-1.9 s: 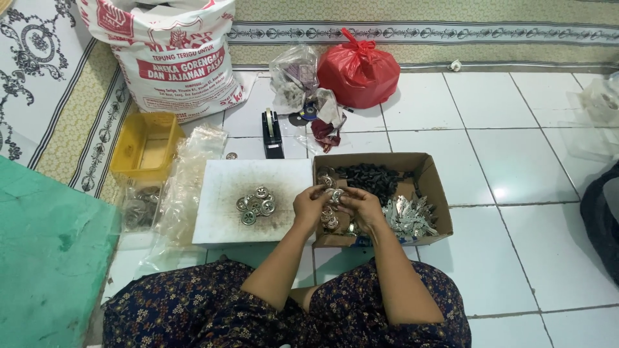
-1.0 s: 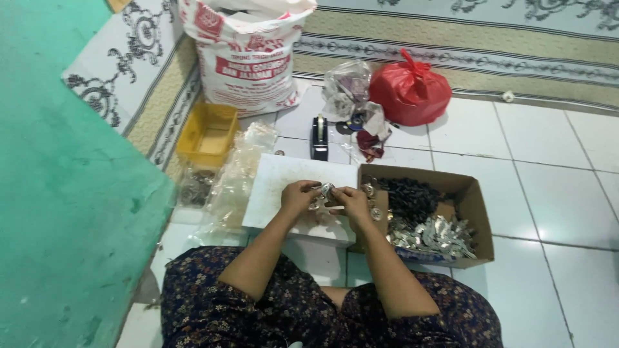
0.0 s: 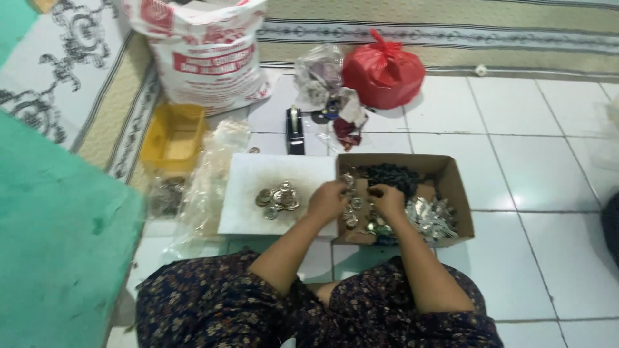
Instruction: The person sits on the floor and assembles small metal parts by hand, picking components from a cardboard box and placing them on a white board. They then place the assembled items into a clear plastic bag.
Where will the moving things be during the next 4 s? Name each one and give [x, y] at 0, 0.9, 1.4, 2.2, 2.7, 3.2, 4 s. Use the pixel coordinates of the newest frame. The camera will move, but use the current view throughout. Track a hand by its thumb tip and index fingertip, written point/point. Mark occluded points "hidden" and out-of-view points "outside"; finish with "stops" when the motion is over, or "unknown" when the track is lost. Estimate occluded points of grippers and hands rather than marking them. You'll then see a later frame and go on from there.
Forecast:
bunch of round metal discs: hidden hidden [360, 196] [353, 196] [288, 191] hidden hidden
left hand: [347, 197]/[347, 193] [354, 209]/[355, 214] [358, 197]/[354, 189] [352, 199]/[344, 190] [283, 189]/[279, 181] [318, 190]/[318, 180] [354, 218]/[352, 219]
right hand: [369, 197]/[370, 189] [365, 212]/[362, 210] [360, 197]/[364, 188] [356, 197]/[360, 190] [289, 191]/[294, 182] [355, 191]/[353, 182] [360, 220]/[356, 217]

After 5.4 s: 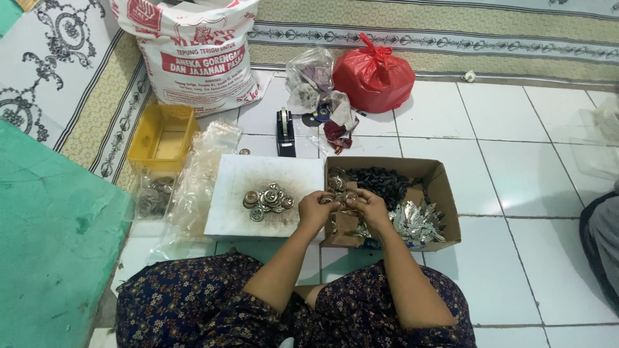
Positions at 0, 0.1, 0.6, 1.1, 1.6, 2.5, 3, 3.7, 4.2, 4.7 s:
bunch of round metal discs: [341, 198] [335, 197] [268, 192] hidden hidden hidden hidden hidden hidden hidden
left hand: [337, 203]/[332, 197] [329, 201]/[325, 193] [262, 193]/[262, 187] [299, 189]/[299, 179] [338, 224]/[337, 224] [339, 228]/[340, 225] [341, 219]/[342, 225] [349, 204]/[338, 194] [347, 199]/[340, 195] [331, 193]/[331, 196]
right hand: [344, 201]/[348, 190] [337, 199]/[342, 189] [272, 193]/[273, 183] [338, 191]/[337, 183] [349, 223]/[348, 212] [345, 229]/[345, 226] [353, 222]/[353, 223] [349, 196]/[351, 191] [346, 199]/[348, 193] [344, 201]/[346, 201]

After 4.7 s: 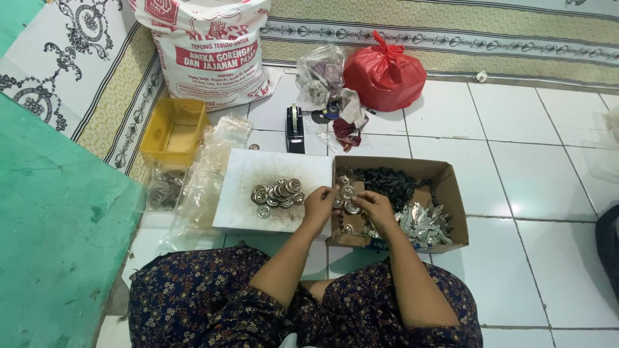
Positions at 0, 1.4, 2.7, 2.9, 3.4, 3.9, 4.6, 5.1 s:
bunch of round metal discs: hidden hidden hidden hidden hidden [358, 223] [360, 196] [331, 191]
left hand: [338, 190]/[338, 193] [309, 184]/[305, 174] [347, 224]/[346, 221] [348, 223]/[345, 221] [346, 222]/[343, 224] [348, 220]/[346, 221] [350, 196]/[347, 192] [323, 191]/[318, 186]
right hand: [351, 199]/[352, 199] [357, 192]/[359, 185] [353, 225]/[353, 224] [352, 225]/[353, 225] [350, 232]/[353, 230] [354, 229]/[356, 225] [366, 194]/[367, 191] [334, 191]/[335, 191]

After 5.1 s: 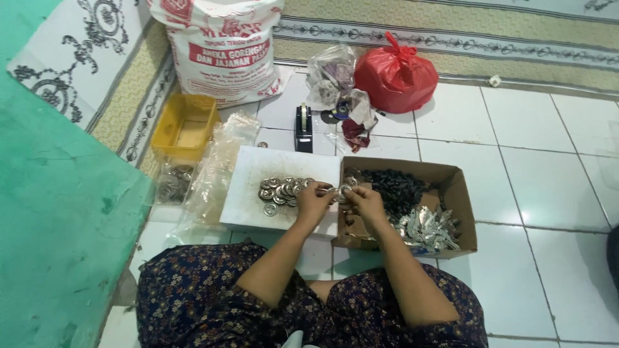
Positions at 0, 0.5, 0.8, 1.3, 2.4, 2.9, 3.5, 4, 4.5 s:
bunch of round metal discs: [340, 192] [294, 186] hidden hidden hidden hidden hidden hidden hidden
left hand: [333, 192]/[327, 186] [275, 174]/[268, 164] [335, 195]/[336, 187] [353, 217]/[353, 215] [318, 189]/[318, 185] [323, 192]/[320, 183] [368, 223]/[366, 222] [353, 232]/[351, 228] [355, 225]/[355, 229]
right hand: [344, 193]/[344, 192] [306, 179]/[309, 174] [363, 192]/[365, 186] [368, 207]/[363, 202] [324, 194]/[331, 183] [358, 188]/[359, 182] [356, 224]/[357, 224] [365, 226]/[366, 228] [366, 225]/[367, 227]

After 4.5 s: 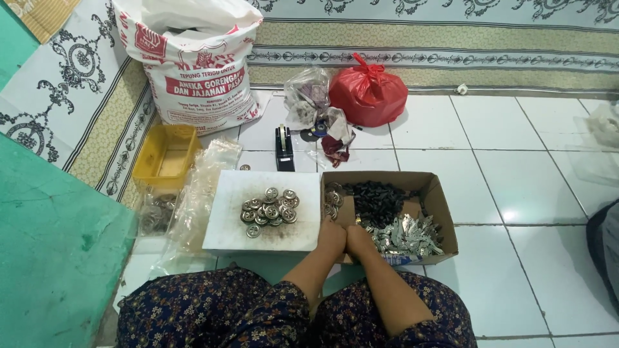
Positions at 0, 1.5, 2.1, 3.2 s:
bunch of round metal discs: hidden [329, 203] [263, 205] hidden
left hand: [335, 241]/[335, 244] [327, 208]/[328, 198] [242, 195]/[239, 187] [161, 220]/[157, 223]
right hand: [344, 239]/[346, 241] [328, 206]/[332, 198] [277, 195]/[279, 188] [184, 243]/[192, 229]

